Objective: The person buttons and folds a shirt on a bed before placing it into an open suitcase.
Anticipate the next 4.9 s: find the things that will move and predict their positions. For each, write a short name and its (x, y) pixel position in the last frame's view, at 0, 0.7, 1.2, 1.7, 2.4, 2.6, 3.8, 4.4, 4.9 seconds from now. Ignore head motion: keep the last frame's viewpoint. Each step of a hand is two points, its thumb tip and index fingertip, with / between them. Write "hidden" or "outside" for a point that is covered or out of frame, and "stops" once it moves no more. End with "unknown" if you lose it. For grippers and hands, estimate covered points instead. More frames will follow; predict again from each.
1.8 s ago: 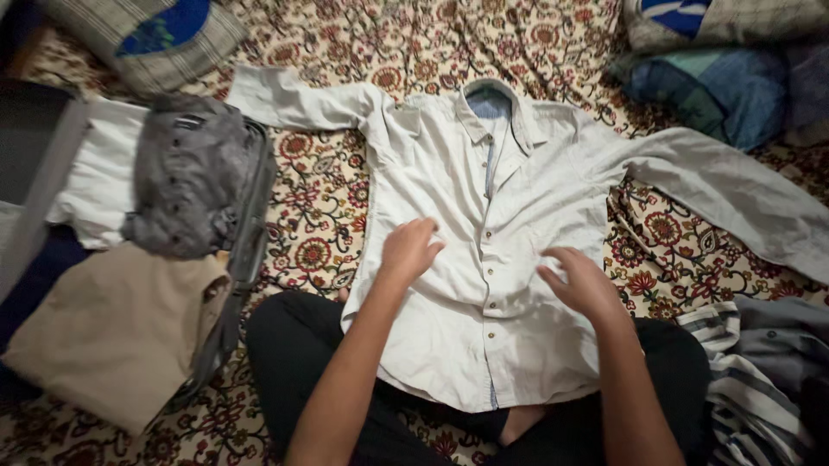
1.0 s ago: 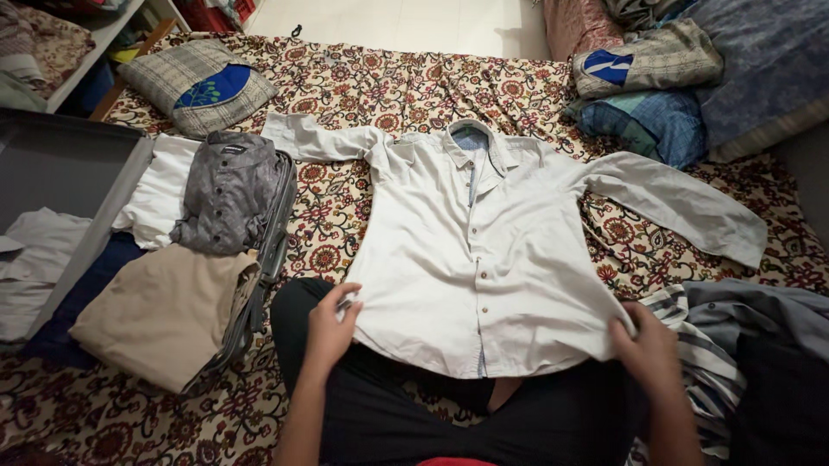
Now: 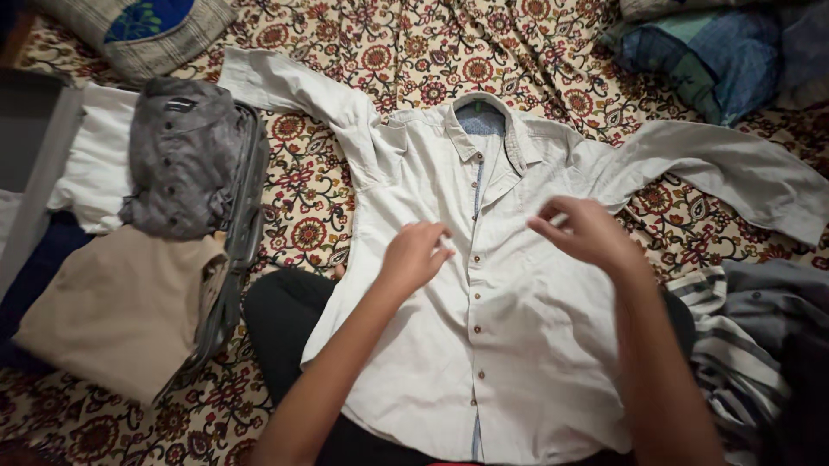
white long-sleeved button-up shirt: (477, 261) (472, 247) (475, 245) stops
left hand: (452, 253)/(445, 238) (465, 204)/(475, 201) (471, 201)/(470, 200) (477, 197)/(474, 196) (475, 197)/(473, 198) (475, 204)/(472, 201) (475, 198)/(477, 197) stops
right hand: (531, 225)/(540, 222) (483, 206)/(484, 207) (482, 209)/(487, 211) (490, 202)/(485, 201) (486, 207)/(488, 211) (488, 204)/(491, 212) (483, 203)/(494, 209) (484, 198)/(484, 209) (483, 205)/(484, 208)

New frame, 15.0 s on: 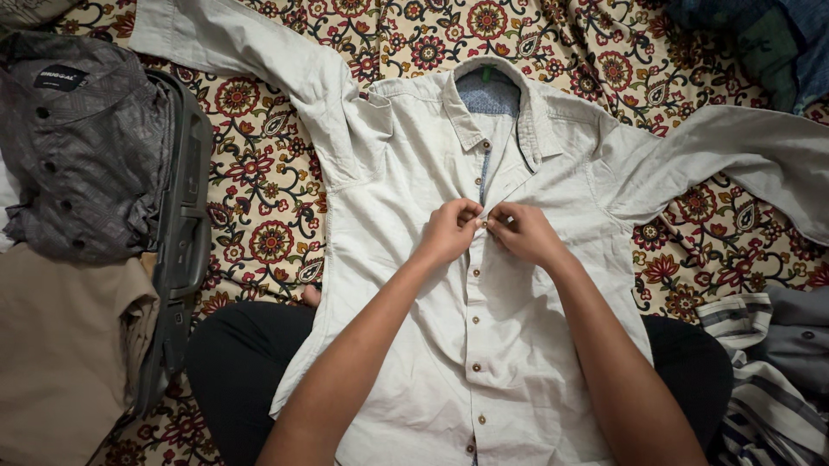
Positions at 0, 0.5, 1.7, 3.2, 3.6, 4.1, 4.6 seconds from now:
left hand: (480, 220)/(478, 212) (480, 218)/(477, 210) (482, 216)/(476, 209) (502, 229)/(478, 223) (488, 222)/(480, 207) (482, 209)/(478, 204) (481, 205)/(478, 204)
right hand: (489, 225)/(492, 226) (489, 220)/(493, 220) (492, 214)/(491, 220) (503, 199)/(510, 203) (501, 200)/(511, 207) (494, 207)/(507, 205) (496, 204)/(504, 200)

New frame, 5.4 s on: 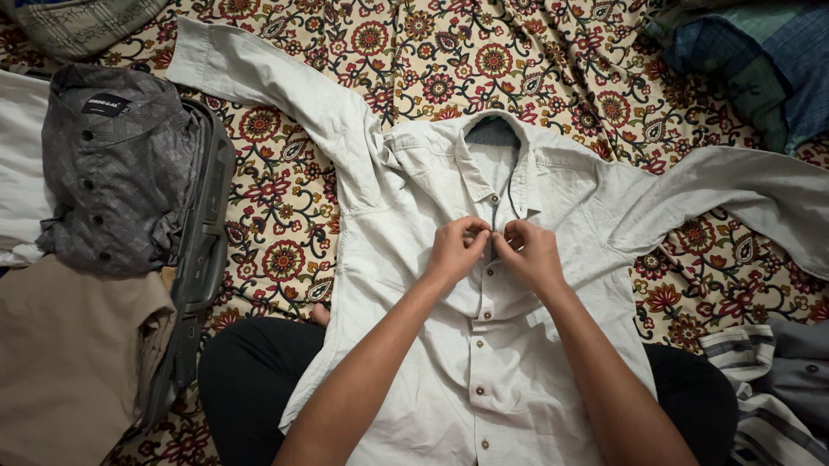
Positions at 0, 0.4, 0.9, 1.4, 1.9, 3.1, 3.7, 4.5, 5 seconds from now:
white long-sleeved button-up shirt: (487, 308) (487, 309) (486, 313) (487, 308) (485, 286) (487, 273) (487, 256) (488, 280) (487, 294)

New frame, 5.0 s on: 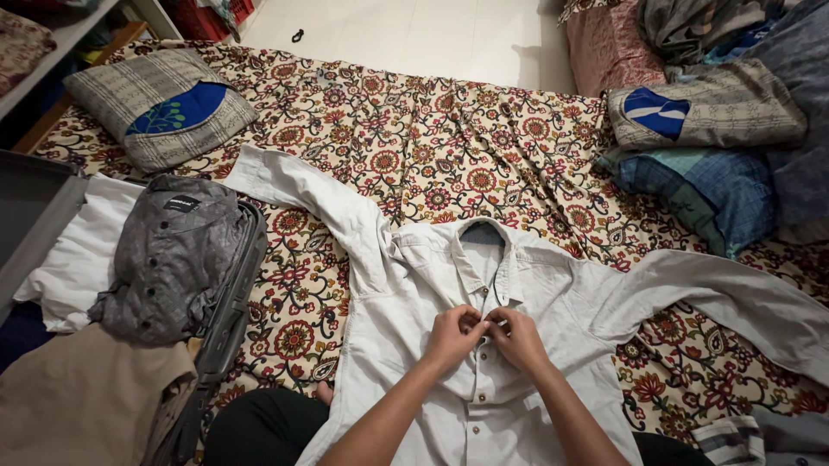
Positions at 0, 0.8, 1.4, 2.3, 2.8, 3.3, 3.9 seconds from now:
white long-sleeved button-up shirt: (482, 373) (481, 381) (483, 382) (481, 326) (481, 338) stops

